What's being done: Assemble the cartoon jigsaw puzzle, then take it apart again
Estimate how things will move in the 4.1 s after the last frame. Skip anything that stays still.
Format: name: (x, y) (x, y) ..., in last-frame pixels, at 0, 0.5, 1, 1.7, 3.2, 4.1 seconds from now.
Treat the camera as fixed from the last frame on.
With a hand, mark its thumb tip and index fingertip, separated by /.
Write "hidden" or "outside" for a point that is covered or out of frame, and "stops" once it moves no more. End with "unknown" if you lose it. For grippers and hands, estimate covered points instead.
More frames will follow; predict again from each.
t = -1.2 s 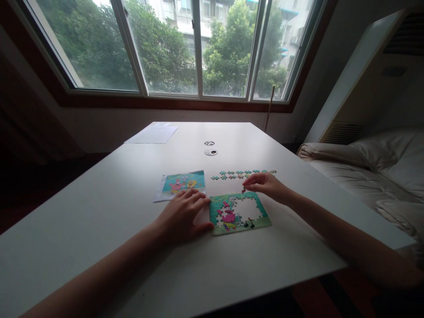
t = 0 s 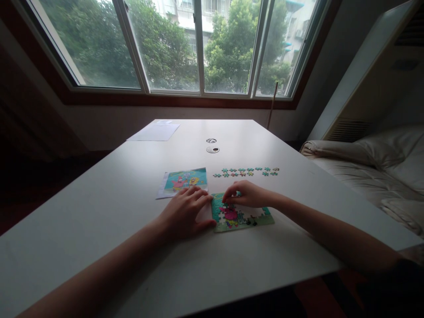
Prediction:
pink patterned jigsaw piece: (235, 175) (235, 175) (235, 175) (235, 175) (239, 182) (237, 201)
left hand: (216, 223)/(216, 200) (216, 222)/(215, 198) (223, 241)/(233, 212) (218, 222)/(223, 199) (215, 221)/(221, 199) (219, 226)/(223, 201)
right hand: (227, 203)/(223, 203) (238, 194)/(234, 193) (244, 191)/(241, 192) (243, 189)/(240, 189) (242, 183)/(243, 181) (237, 206)/(233, 200)

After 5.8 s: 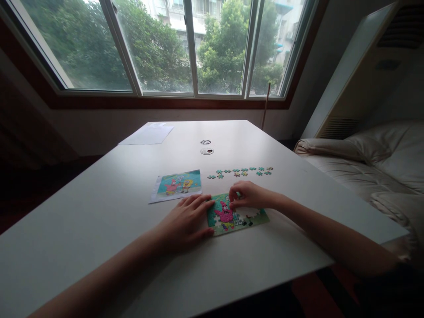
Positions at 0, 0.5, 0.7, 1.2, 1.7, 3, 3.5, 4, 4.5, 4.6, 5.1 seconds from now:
left hand: (213, 231)/(218, 203) (211, 231)/(217, 204) (209, 232)/(216, 217) (206, 238)/(216, 227) (206, 238)/(216, 228) (206, 236)/(215, 228) (205, 237)/(215, 228) (206, 236)/(215, 228) (207, 237)/(216, 228) (207, 237)/(216, 228) (204, 238)/(213, 232)
right hand: (230, 208)/(232, 204) (234, 201)/(234, 200) (243, 189)/(242, 189) (251, 189)/(252, 189) (251, 190)/(253, 190) (269, 167)/(267, 167) (267, 168)/(262, 168) (252, 173)/(246, 170) (246, 170)/(245, 169) stops

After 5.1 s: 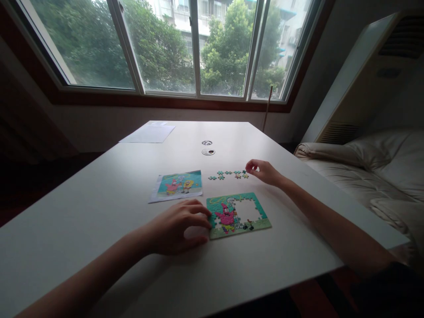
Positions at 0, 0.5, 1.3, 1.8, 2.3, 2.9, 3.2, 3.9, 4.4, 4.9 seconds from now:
green jigsaw piece: (247, 170) (217, 221) (216, 222) (218, 222) hidden hidden hidden hidden hidden hidden
teal jigsaw piece: (269, 175) (269, 175) (269, 175) (269, 175) (269, 175) (269, 175) (269, 175) (270, 179) (261, 181) (251, 183)
left hand: (205, 240)/(214, 234) (203, 239)/(212, 236) (203, 240)/(212, 236) (212, 253)/(223, 235) (215, 253)/(214, 240) (215, 247)/(227, 227) stops
right hand: (248, 171)/(247, 171) (218, 221)/(215, 222) (214, 221)/(215, 216) (257, 193)/(255, 190) (254, 202)/(253, 196) (268, 175)/(268, 175) (277, 174)/(276, 174) (272, 182)/(272, 181) (264, 184)/(259, 183) (250, 181)/(247, 180)

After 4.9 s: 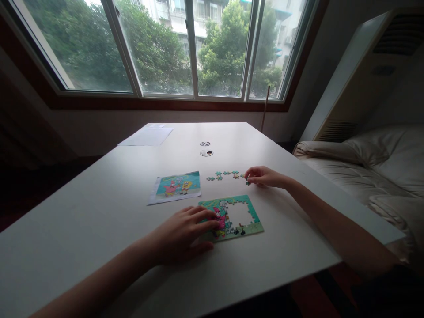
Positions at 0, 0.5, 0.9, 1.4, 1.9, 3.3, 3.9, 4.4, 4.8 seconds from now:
teal jigsaw piece: (248, 183) (244, 184) (238, 198) (232, 218) (230, 221) stops
right hand: (247, 180)/(245, 180) (247, 182)/(244, 180) (240, 196)/(235, 194) (236, 219)/(228, 217) (235, 223)/(229, 220) (263, 170)/(262, 170) (272, 170)/(269, 171) (274, 168)/(270, 169) (270, 176)/(272, 176)

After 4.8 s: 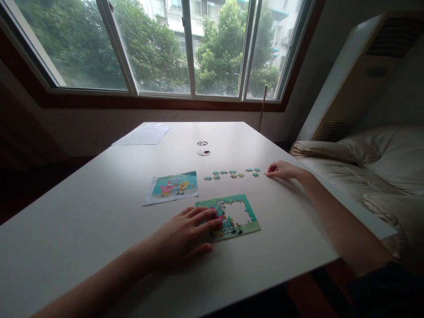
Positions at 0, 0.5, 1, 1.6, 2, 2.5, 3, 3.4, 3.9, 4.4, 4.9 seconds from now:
yellow and orange jigsaw piece: (266, 174) (268, 176) (251, 181) (247, 182) (247, 183) stops
yellow and green jigsaw piece: (241, 176) (241, 176) (241, 176) (241, 176) (241, 176) (241, 176) (239, 177) (238, 180) (238, 186) stops
right hand: (267, 176)/(269, 175) (269, 179)/(267, 177) (251, 181)/(251, 182) (247, 178)/(247, 179) (242, 175)/(241, 174) (241, 177)/(242, 174) (239, 178)/(239, 176) (239, 181)/(240, 179) (242, 179)/(238, 180) (249, 185)/(245, 181) (246, 189)/(244, 183)

